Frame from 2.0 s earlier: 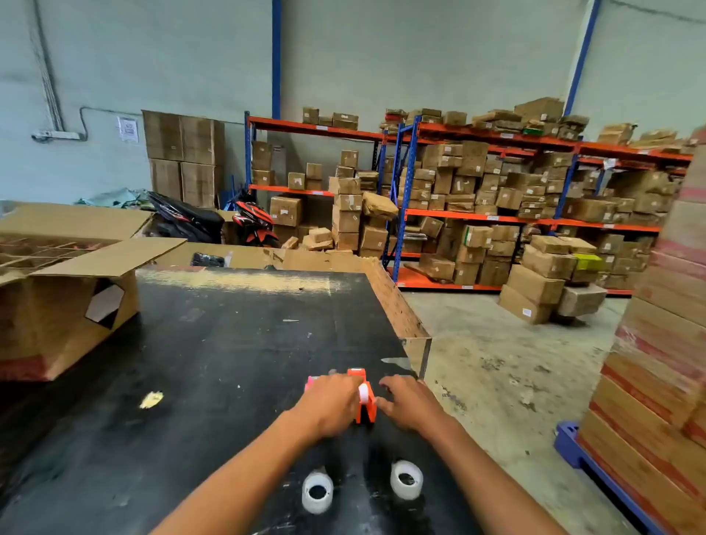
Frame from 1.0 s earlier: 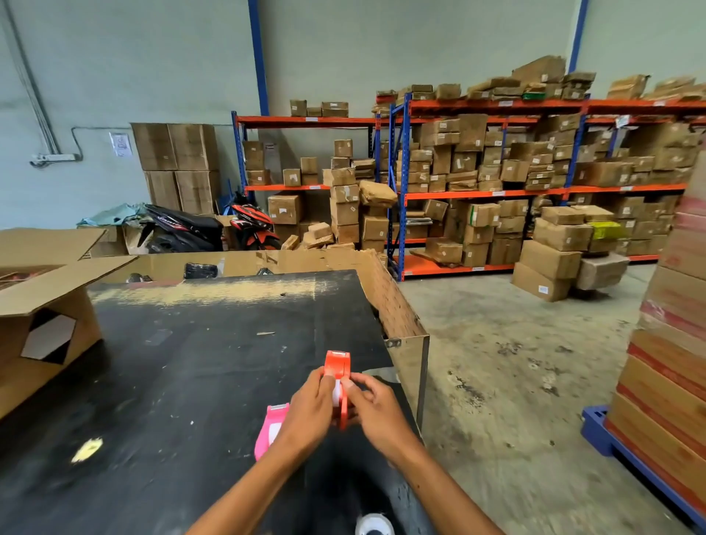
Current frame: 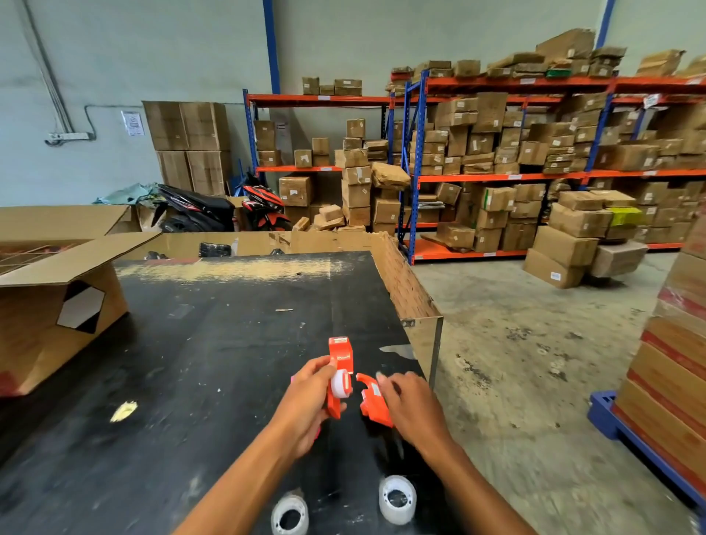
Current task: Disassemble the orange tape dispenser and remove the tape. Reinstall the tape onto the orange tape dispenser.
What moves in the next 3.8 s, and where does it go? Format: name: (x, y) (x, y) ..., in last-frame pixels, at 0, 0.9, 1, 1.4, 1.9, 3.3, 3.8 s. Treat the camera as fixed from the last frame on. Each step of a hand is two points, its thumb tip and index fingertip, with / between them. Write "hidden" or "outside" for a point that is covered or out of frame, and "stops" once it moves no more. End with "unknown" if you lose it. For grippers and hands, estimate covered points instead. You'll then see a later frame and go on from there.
orange tape dispenser body: (338, 375) (321, 500) (289, 511) (236, 489) (293, 406) (318, 371) (300, 363)
orange dispenser side cover: (374, 402) (365, 409) (365, 409) (365, 409) (365, 409) (344, 384) (326, 371)
clear tape roll: (397, 499) (394, 495) (386, 493) (304, 451) (317, 407) (332, 380) (317, 374)
empty white tape core: (341, 384) hidden hidden hidden (448, 523) stops
left hand: (336, 365)/(345, 358) (336, 456)/(345, 460) (310, 466)/(320, 471) (272, 452)/(287, 451) (307, 393)/(317, 395) (322, 365)/(329, 343) (305, 359)/(300, 323)
right hand: (375, 373)/(382, 400) (382, 514)/(397, 466) (375, 509)/(383, 478) (307, 467)/(321, 408) (358, 361)/(356, 373) (341, 369)/(327, 362) (313, 359)/(311, 335)

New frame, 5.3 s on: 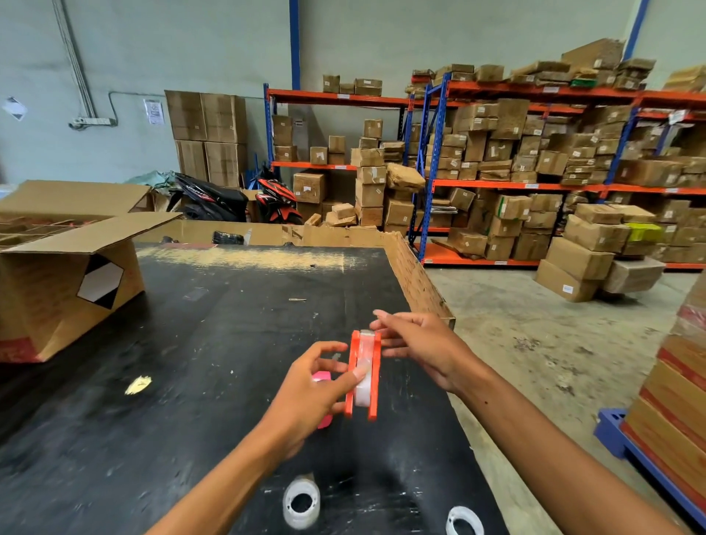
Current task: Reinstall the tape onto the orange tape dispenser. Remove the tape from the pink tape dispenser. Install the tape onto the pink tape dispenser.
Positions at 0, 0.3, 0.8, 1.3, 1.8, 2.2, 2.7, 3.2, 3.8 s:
orange tape dispenser body: (360, 373) (376, 373) (379, 385) (358, 393) stops
orange dispenser side cover: (375, 376) (389, 377) (393, 392) (373, 395) stops
clear tape roll: (363, 382) (379, 379) (384, 389) (381, 390) stops
empty white tape core: (313, 391) (313, 391) (313, 391) (313, 391) (317, 390) (345, 385) (354, 430) (390, 511) (398, 533)
small clear plastic spindle: hidden hidden hidden hidden hidden (340, 385) (342, 432) (337, 449) (271, 426)
left hand: (366, 368)/(355, 347) (374, 359)/(376, 371) (375, 378)/(379, 398) (325, 413)/(315, 378) (330, 420)/(320, 397) (315, 369)/(323, 377) (345, 410)/(354, 441) (339, 434)/(343, 439) (265, 425)/(275, 412)
right hand: (374, 314)/(367, 328) (389, 354)/(378, 368) (395, 379)/(378, 384) (323, 383)/(321, 373) (328, 393)/(325, 379) (331, 400)/(347, 396) (328, 443)/(335, 401) (375, 518)/(372, 492) (269, 508)/(294, 455)

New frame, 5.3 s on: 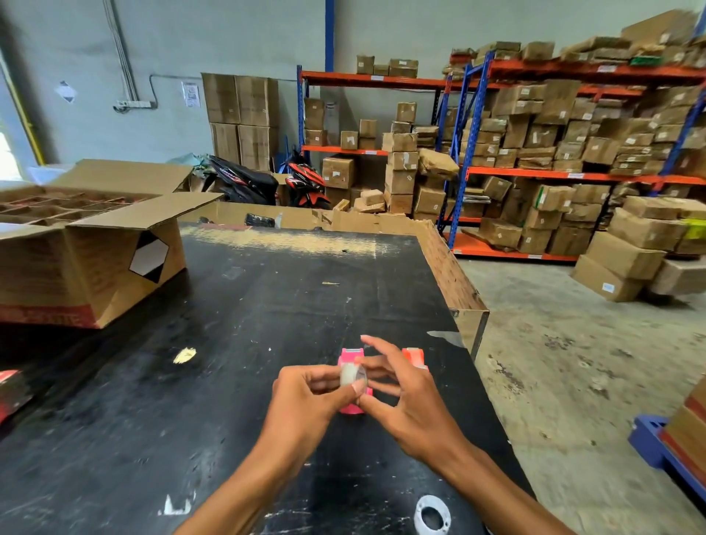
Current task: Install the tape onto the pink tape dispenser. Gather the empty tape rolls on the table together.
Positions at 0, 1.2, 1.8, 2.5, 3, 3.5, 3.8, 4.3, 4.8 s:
left hand: (365, 381)/(368, 369) (342, 377)/(345, 363) (341, 377)/(345, 364) (354, 370)/(352, 371) (360, 367)/(354, 379) (358, 365)/(354, 379) (357, 364)/(354, 377) (362, 354)/(362, 356) (406, 415)/(406, 406)
right hand: (357, 390)/(362, 336) (357, 378)/(340, 341) (355, 375)/(351, 356) (357, 346)/(357, 349) (357, 343)/(359, 347) (363, 349)/(362, 353) (363, 352)/(362, 355) (383, 321)/(386, 329) (472, 410)/(472, 411)

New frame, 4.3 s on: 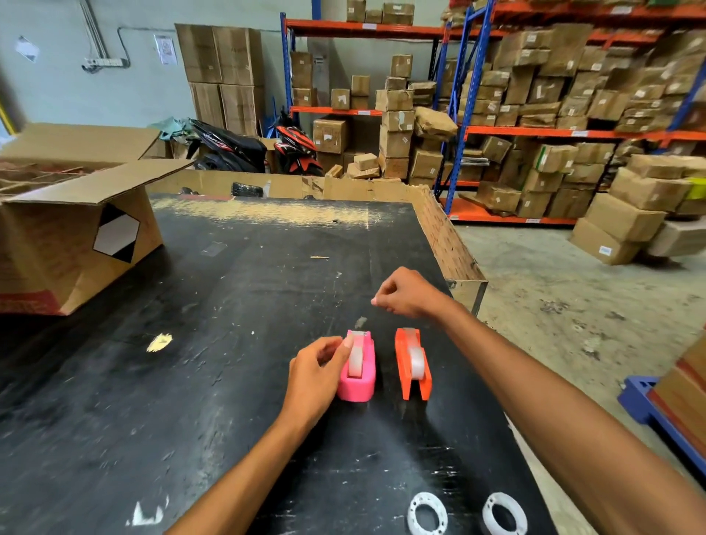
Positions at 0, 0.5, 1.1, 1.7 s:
empty white tape core: (504, 515) (504, 515) (422, 460) (303, 371)
empty white tape core: (427, 515) (427, 515) (366, 462) (258, 372)
left hand: (350, 338)/(351, 339) (398, 408)/(398, 397) (372, 494)/(364, 470) (260, 376)/(258, 348)
right hand: (374, 300)/(377, 308) (471, 399)/(471, 399) (396, 490)/(403, 436) (293, 378)/(281, 340)

